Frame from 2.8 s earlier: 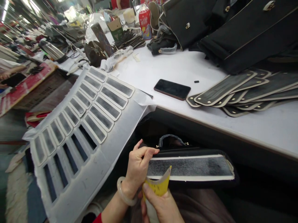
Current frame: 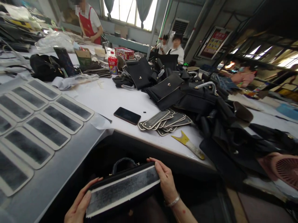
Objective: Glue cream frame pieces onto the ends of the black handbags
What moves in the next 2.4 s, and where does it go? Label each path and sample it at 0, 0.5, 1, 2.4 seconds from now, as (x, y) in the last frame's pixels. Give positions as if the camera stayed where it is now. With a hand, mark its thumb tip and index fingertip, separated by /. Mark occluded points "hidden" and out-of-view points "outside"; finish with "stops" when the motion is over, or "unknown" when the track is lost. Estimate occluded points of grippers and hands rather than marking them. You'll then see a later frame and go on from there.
black handbag with handle: (125, 192) (126, 192) (125, 193) (127, 201)
black studded base panel: (156, 120) (156, 120) (154, 121) (128, 195)
right hand: (157, 162)/(149, 159) (150, 137)/(149, 131) (157, 113)/(159, 113) (162, 175)/(161, 181)

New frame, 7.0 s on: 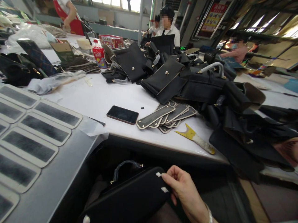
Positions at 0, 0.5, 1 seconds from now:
black handbag with handle: (127, 198) (127, 193) (131, 212)
black studded base panel: (127, 201) (128, 195) (130, 207)
right hand: (161, 172)/(168, 181) (162, 171)/(165, 174) (163, 174)/(163, 172)

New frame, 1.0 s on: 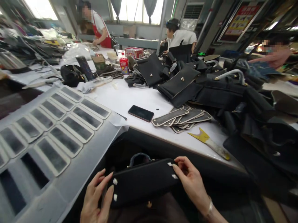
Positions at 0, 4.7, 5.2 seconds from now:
black handbag with handle: (145, 186) outside outside
black studded base panel: (144, 182) outside outside
right hand: (173, 163)/(173, 163) outside outside

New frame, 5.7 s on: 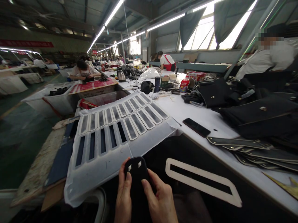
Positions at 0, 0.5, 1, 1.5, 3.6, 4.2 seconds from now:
black handbag with handle: (138, 193) (146, 201) (148, 202) (146, 200) (149, 200) (149, 201)
black studded base panel: (137, 192) (146, 199) (151, 199) (148, 197) (146, 199) (147, 199)
left hand: (126, 170)/(127, 160) (129, 177)/(133, 164) (140, 191)/(135, 170) (132, 176)/(137, 163) (137, 174)/(141, 163) (143, 168)/(142, 163)
right hand: (143, 179)/(141, 169) (154, 184)/(152, 171) (159, 191)/(159, 175) (157, 192)/(155, 178) (158, 198)/(162, 198) (157, 201)/(163, 208)

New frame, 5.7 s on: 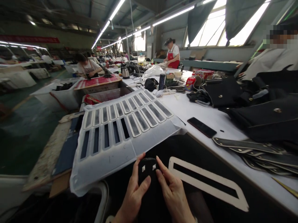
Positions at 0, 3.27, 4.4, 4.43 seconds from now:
black handbag with handle: (150, 193) (163, 192) (155, 194) (155, 194)
black studded base panel: (150, 192) (165, 192) (155, 196) (155, 196)
right hand: (157, 170)/(156, 158) (171, 185)/(168, 171) (160, 181)/(160, 160) (160, 180)/(158, 161)

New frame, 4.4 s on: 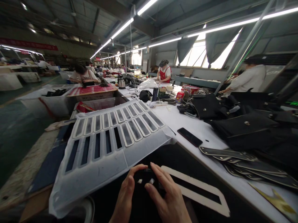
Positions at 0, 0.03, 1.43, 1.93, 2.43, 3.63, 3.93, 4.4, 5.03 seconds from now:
black handbag with handle: (145, 199) (145, 199) (143, 220) (152, 215) (144, 222) (147, 204) (144, 202) (145, 203) (130, 217)
black studded base panel: (145, 201) (145, 201) (147, 195) (150, 218) (148, 200) (146, 205) (143, 203) (145, 205) (126, 215)
left hand: (130, 174)/(142, 170) (130, 175)/(143, 170) (144, 186)/(148, 177) (147, 188)/(151, 181) (145, 180)/(150, 174) (143, 182)/(144, 170) (139, 179)/(140, 168) (142, 176)/(144, 170) (119, 172)/(118, 173)
right hand: (150, 186)/(150, 166) (150, 185)/(150, 167) (150, 203)/(143, 204) unknown

